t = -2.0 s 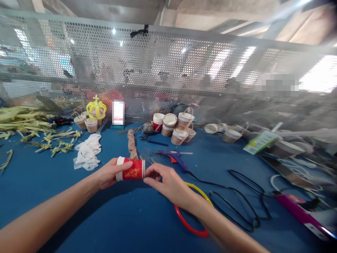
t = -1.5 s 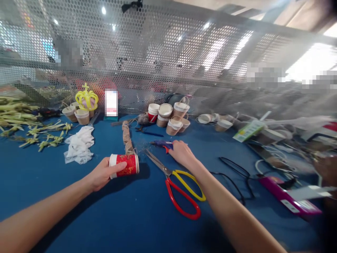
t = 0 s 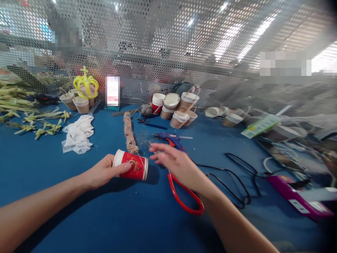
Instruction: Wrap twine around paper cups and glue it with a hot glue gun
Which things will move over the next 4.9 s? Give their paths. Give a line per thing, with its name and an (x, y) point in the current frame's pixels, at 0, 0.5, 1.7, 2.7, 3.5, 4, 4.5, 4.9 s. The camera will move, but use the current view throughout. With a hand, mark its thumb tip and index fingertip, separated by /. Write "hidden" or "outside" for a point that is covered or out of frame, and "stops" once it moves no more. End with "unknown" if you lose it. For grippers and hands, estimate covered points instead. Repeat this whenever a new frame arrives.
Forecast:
red paper cup: (131, 166) (129, 163) (125, 159) stops
blue hot glue gun: (173, 140) (172, 141) (171, 160) (171, 168) (172, 170) (174, 166) stops
left hand: (131, 164)/(136, 170) (130, 164)/(132, 171) (128, 156)/(129, 160) (129, 155)/(130, 158) (129, 155)/(130, 158) (129, 159)/(129, 163) (130, 163)/(132, 168) (129, 164)/(132, 169)
right hand: (159, 153)/(153, 146) (176, 139)/(179, 140) (163, 169)/(165, 171) (172, 171)/(166, 176) (170, 174)/(168, 180) (175, 173)/(167, 177) (174, 170)/(171, 179) (176, 169)/(171, 177)

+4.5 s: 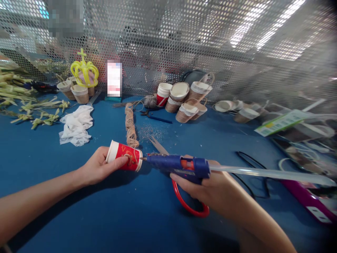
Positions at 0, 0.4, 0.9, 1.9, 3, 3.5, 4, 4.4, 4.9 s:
blue hot glue gun: (182, 167) (183, 166) (182, 172) (185, 165) (188, 169) (182, 174) (188, 167) (187, 163) (186, 161)
left hand: (129, 159)/(131, 165) (128, 160)/(131, 165) (128, 155)/(131, 160) (128, 164)/(126, 174) (127, 163)/(129, 168) (127, 155)/(132, 158) (126, 163)/(130, 166) (127, 165)/(128, 172) (126, 167)/(128, 174)
right hand: (180, 170)/(175, 179) (182, 169)/(175, 177) (176, 176)/(181, 185) (180, 168)/(180, 179) (182, 172)/(185, 183) (175, 181)/(180, 186) (182, 172)/(174, 176) (195, 167)/(173, 173) (178, 166)/(178, 176)

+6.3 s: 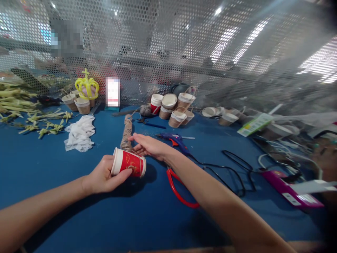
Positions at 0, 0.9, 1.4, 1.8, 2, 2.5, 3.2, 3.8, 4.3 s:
red paper cup: (129, 164) (128, 161) (129, 165) (129, 168) (129, 169) stops
bundle of brown twine: (127, 132) (129, 125) (131, 127) stops
left hand: (129, 170)/(133, 176) (130, 166)/(128, 176) (133, 161)/(132, 168) (133, 162)/(132, 167) (135, 164)/(133, 169) (133, 164)/(132, 170) (134, 165)/(133, 169) (134, 166)/(132, 174) (134, 168)/(132, 176)
right hand: (133, 133)/(128, 142) (138, 134)/(137, 152) (150, 143)/(148, 147) (148, 143)/(148, 147) (145, 143)/(145, 148) (145, 146)/(145, 151) (146, 145)/(147, 152) (146, 147)/(147, 154) (144, 152)/(145, 159)

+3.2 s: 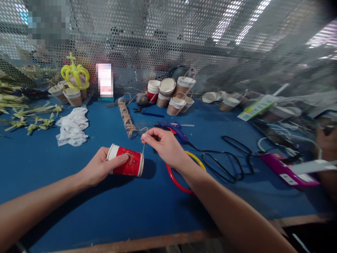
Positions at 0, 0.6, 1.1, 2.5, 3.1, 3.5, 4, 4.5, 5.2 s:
red paper cup: (126, 162) (126, 162) (127, 162) (119, 151) (128, 159) (124, 165) stops
bundle of brown twine: (126, 117) (126, 118) (127, 118) (125, 118) (125, 118) (125, 118) (123, 114) (121, 104) (119, 105)
left hand: (130, 156)/(130, 161) (130, 158)/(129, 166) (130, 160)/(128, 168) (124, 143)/(127, 144) (134, 161)/(137, 167) (123, 148)/(109, 160) (126, 137)/(131, 127) (126, 112)/(128, 111) (129, 136)/(135, 121)
right hand: (142, 135)/(143, 142) (142, 137)/(144, 145) (141, 142)/(143, 149) (139, 151)/(137, 155) (140, 144)/(142, 154) (141, 143)/(145, 150) (131, 138)/(132, 141) (145, 152)/(148, 156) (141, 137)/(142, 141)

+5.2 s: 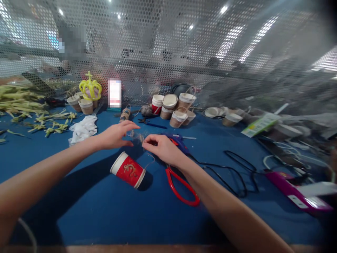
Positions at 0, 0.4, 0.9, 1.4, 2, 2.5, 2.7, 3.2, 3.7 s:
red paper cup: (128, 170) (128, 170) (128, 170) (130, 162) (131, 157) (129, 149) (128, 148) (126, 145) (120, 139)
blue hot glue gun: (176, 141) (176, 141) (176, 141) (176, 141) (176, 141) (176, 139) (181, 127) (192, 138) (198, 138)
left hand: (132, 144)/(139, 131) (125, 121)/(127, 124) (118, 127)/(113, 130) (135, 152)/(138, 159) (132, 169)/(143, 162) (131, 159)/(135, 158) (131, 154)/(134, 155) (128, 153)/(124, 158) (125, 149)/(129, 143)
right hand: (144, 145)/(144, 149) (162, 144)/(163, 150) (154, 145)/(153, 147) (145, 172)/(141, 169) (171, 137)/(170, 141) (180, 146)/(179, 145) (181, 139)/(180, 136) (176, 146)/(177, 149) (180, 141)/(181, 146)

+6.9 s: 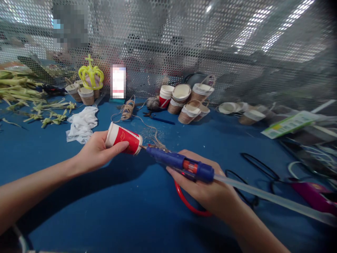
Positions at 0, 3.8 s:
right hand: (169, 168)/(173, 169) (175, 171)/(187, 182)

